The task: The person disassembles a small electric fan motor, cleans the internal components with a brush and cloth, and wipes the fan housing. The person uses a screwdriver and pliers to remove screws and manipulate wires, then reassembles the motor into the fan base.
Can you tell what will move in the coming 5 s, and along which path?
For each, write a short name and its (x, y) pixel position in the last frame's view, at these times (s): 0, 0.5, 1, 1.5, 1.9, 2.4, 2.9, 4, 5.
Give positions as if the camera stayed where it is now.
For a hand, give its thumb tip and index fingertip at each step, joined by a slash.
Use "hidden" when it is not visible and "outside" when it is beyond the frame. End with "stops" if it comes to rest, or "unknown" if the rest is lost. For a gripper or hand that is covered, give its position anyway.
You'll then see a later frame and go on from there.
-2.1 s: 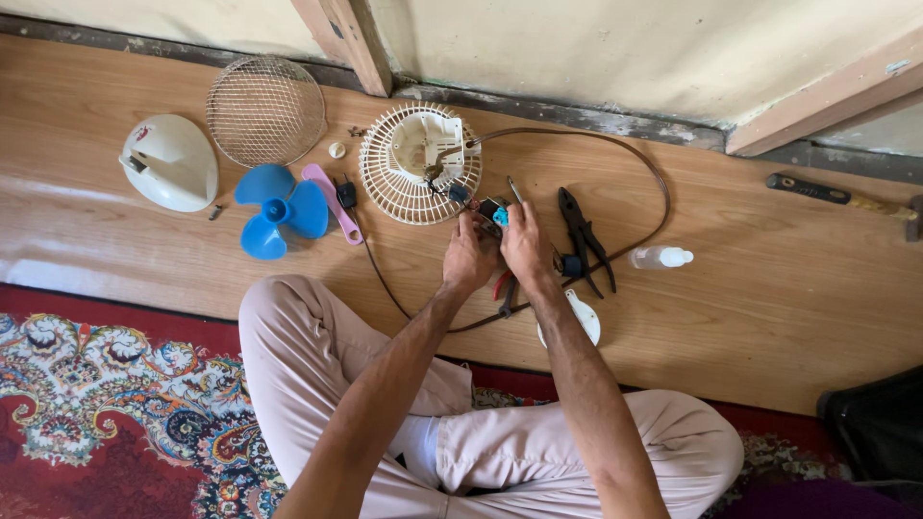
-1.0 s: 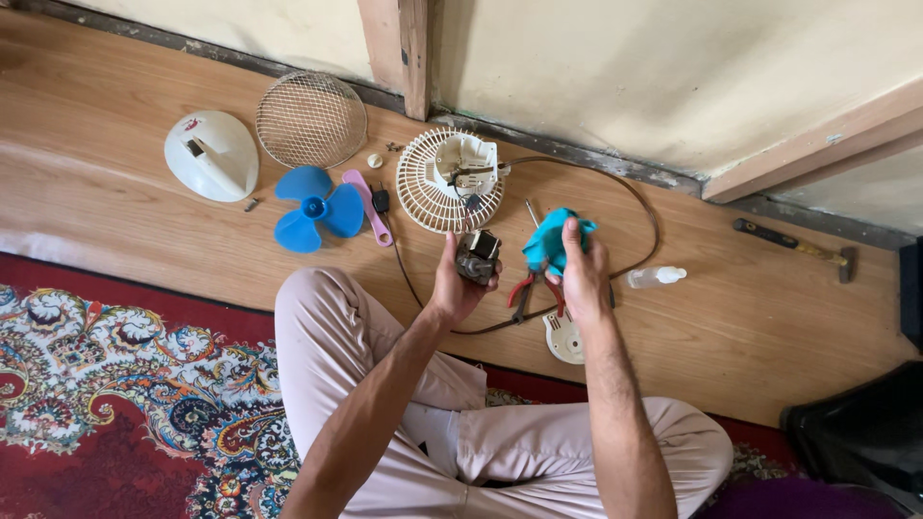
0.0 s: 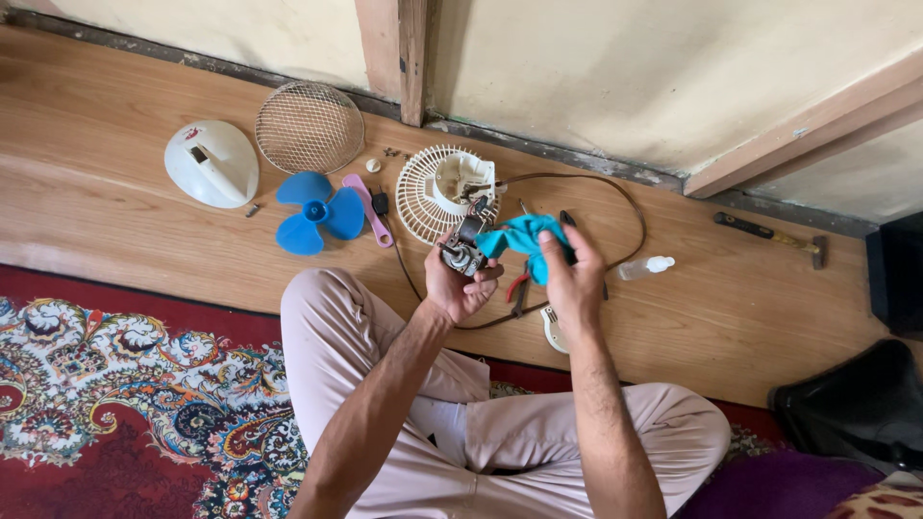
small metal fan motor: (464, 251) (481, 253) (479, 255) (481, 260) (484, 262) (483, 270) (484, 274) (489, 284) (475, 274)
teal cleaning cloth: (526, 241) (513, 238) (510, 253) (517, 250) (514, 253) (569, 259) (528, 277) (532, 287) (526, 331)
left hand: (450, 228)/(499, 232) (462, 231)/(497, 249) (462, 232)/(502, 254) (464, 235)/(499, 260) (462, 241)/(500, 269) (473, 247)/(525, 266) (469, 249)/(503, 277) (476, 262)/(517, 287) (465, 250)/(511, 270)
right hand: (544, 234)/(541, 228) (507, 254)/(514, 239) (518, 270)/(513, 259) (521, 265)/(508, 249) (523, 266)/(516, 250) (569, 253)/(568, 238) (514, 267)/(518, 258) (528, 273)/(526, 266) (528, 298)/(529, 312)

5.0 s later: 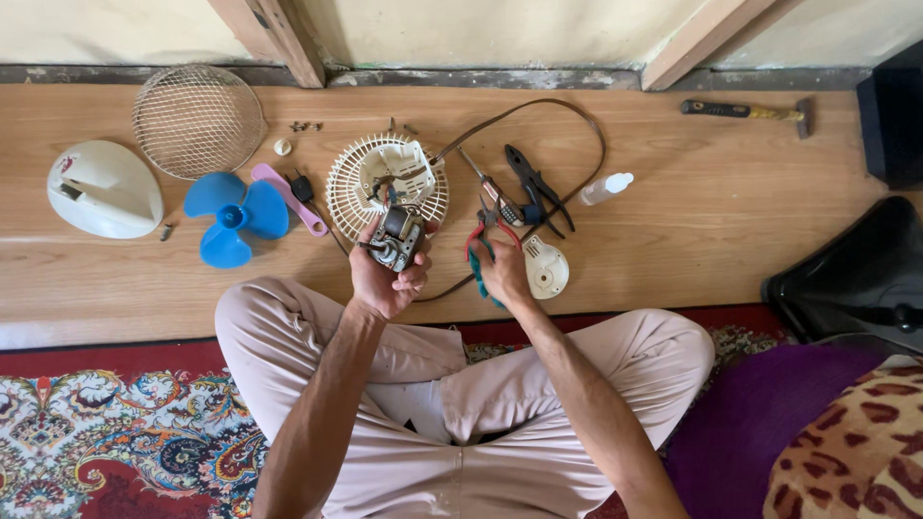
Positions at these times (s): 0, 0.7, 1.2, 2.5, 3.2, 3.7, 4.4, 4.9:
small metal fan motor: (395, 239) (371, 226) (341, 212) (348, 218) (338, 207) stops
teal cleaning cloth: (482, 274) (436, 250) stops
pink cleaning brush: (288, 199) (288, 199) (288, 199) (263, 133) (358, 173) (397, 197) (397, 183) (393, 175)
left hand: (376, 215)/(433, 225) (346, 200)/(396, 215) (321, 182)/(352, 194) (335, 182)/(367, 194) (318, 189)/(357, 195) (322, 187)/(356, 198) stops
right hand: (471, 243)/(477, 256) (441, 209)/(446, 207) (287, 166)/(291, 159) (261, 106)/(261, 108) (336, 170)/(352, 166) (377, 193)/(394, 184) (376, 177)/(391, 171) (375, 172)/(394, 169)

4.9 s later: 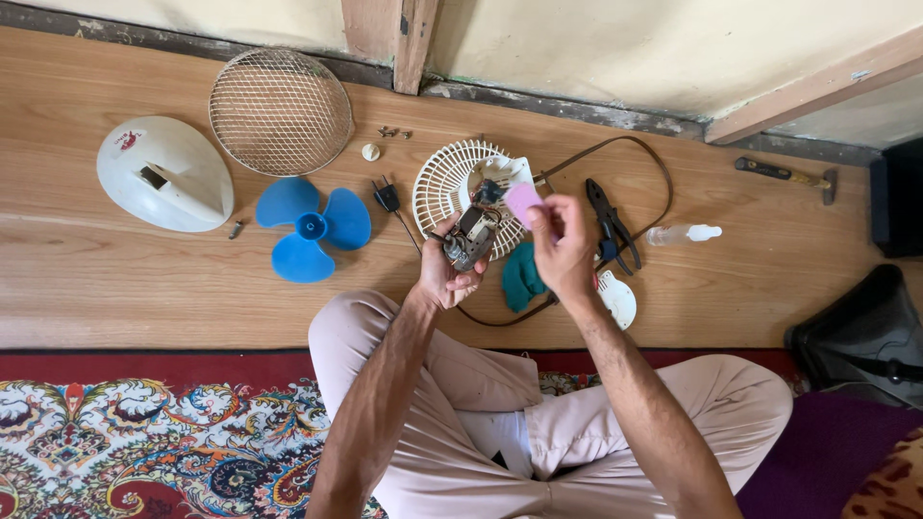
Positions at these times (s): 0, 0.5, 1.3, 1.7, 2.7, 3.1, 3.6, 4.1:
pink cleaning brush: (534, 212) (520, 207) (520, 215) (500, 237) (524, 220) (535, 196) (525, 204) (543, 201)
right hand: (533, 213)/(542, 209) (520, 210)/(529, 202) (517, 212)/(526, 205) (498, 238)/(503, 222) (516, 224)/(527, 211) (522, 200)/(531, 187) (513, 207)/(518, 193) (532, 202)/(537, 188)

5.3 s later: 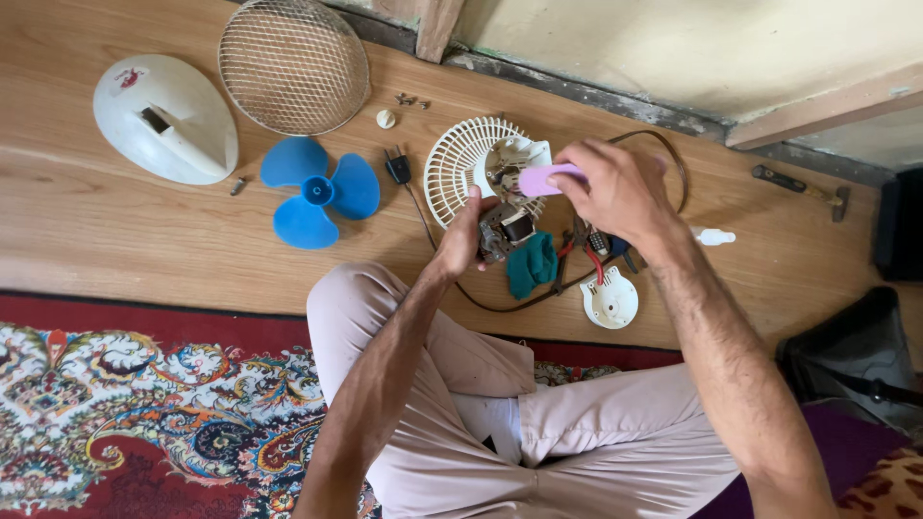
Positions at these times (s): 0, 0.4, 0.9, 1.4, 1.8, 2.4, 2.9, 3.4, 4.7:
small metal fan motor: (505, 231) (499, 238) (499, 240) (503, 223) (506, 220) (510, 215) stops
pink cleaning brush: (565, 179) (527, 205) (528, 208) (576, 169) (533, 192) (554, 190) (574, 217) (555, 229) (572, 237)
left hand: (470, 187)/(511, 210) (463, 186)/(504, 219) (469, 185)/(509, 215) (478, 188)/(506, 215) (507, 209)/(503, 207) (510, 212)/(504, 209) (508, 210)/(503, 207) (505, 210)/(502, 201) (504, 211)/(499, 195)
right hand: (548, 181)/(554, 169) (510, 214)/(514, 199) (514, 210)/(519, 195) (565, 173)/(571, 156) (534, 189)/(533, 171) (558, 191)/(558, 173) (575, 219)/(582, 196) (550, 232)/(554, 215) (574, 239)/(585, 226)

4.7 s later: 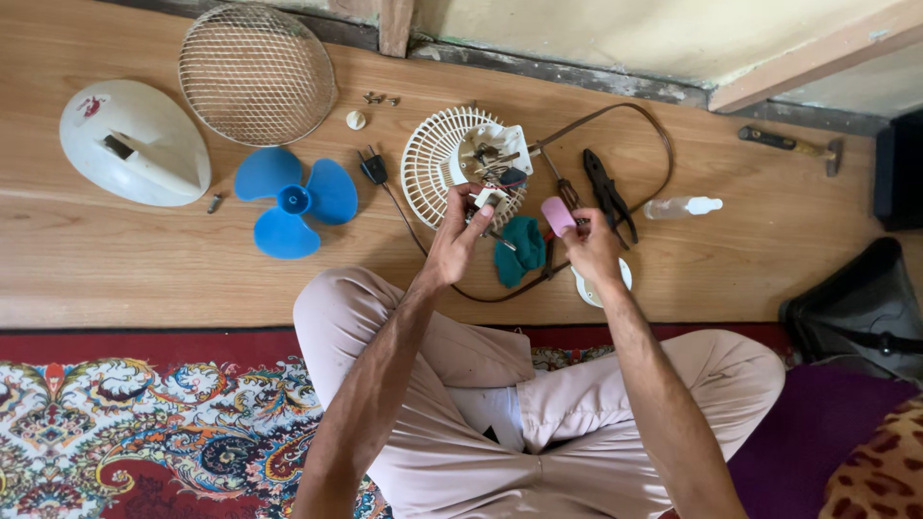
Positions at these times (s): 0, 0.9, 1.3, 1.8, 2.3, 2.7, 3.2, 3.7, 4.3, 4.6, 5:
small metal fan motor: (489, 205) (521, 227) (597, 191) (657, 184) (680, 191) (685, 202) (663, 208) (651, 210) (636, 212) (631, 227) (562, 210)
teal cleaning cloth: (519, 251) (552, 255) (721, 230) (755, 208) (768, 234) (773, 246) (723, 257) (691, 264) (721, 242) (709, 268) (630, 236)
pink cleaning brush: (564, 225) (588, 246) stops
left hand: (487, 206)/(482, 190) (514, 224)/(517, 205) (595, 199)/(577, 162) (667, 194)/(633, 146) (688, 210)/(647, 148) (699, 222)/(653, 162) (672, 223)/(629, 164) (659, 223)/(617, 165) (647, 229)/(607, 177) (643, 240)/(603, 186) (569, 221)/(540, 184)
right hand: (564, 227)/(575, 212) (544, 231)/(550, 225) (691, 203)/(678, 198) (690, 182)/(689, 164) (706, 183)/(708, 182) (712, 187)/(713, 186) (674, 201)/(675, 197) (648, 208)/(646, 204) (660, 210)/(666, 186) (661, 213)/(662, 199) (634, 198)/(631, 191)

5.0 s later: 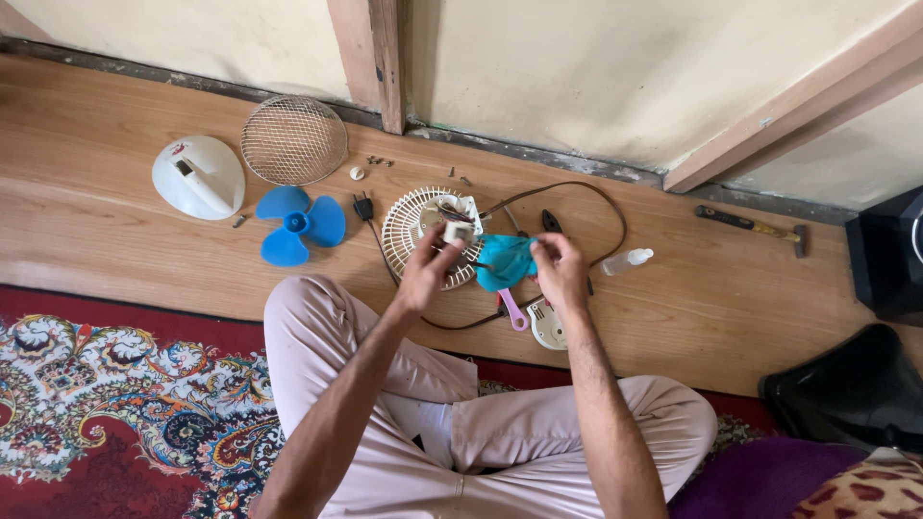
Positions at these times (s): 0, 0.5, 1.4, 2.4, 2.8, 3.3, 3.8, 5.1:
small metal fan motor: (454, 236) (406, 240) (526, 291) (541, 296) (535, 301) (529, 301) (527, 296) hidden
teal cleaning cloth: (506, 261) (505, 278) (574, 305) (568, 303) (565, 305) (566, 305) (572, 294) hidden
white fan housing with rear grille: (431, 236) (431, 236) (431, 236) (431, 236) (431, 236) (431, 236) (431, 236) (412, 234)
left hand: (457, 244)/(452, 225) (392, 217)/(409, 227) (540, 298)/(510, 275) (552, 303)/(529, 281) (543, 311)/(525, 284) (531, 314)/(510, 293) (494, 320)/(474, 305) (434, 259)/(400, 204)
right hand: (533, 246)/(534, 243) (506, 298)/(504, 297) (592, 268)/(584, 271) (584, 273)/(578, 275) (582, 275)/(576, 277) (583, 278)/(577, 280) (600, 273)/(591, 272) (434, 242)/(426, 241)

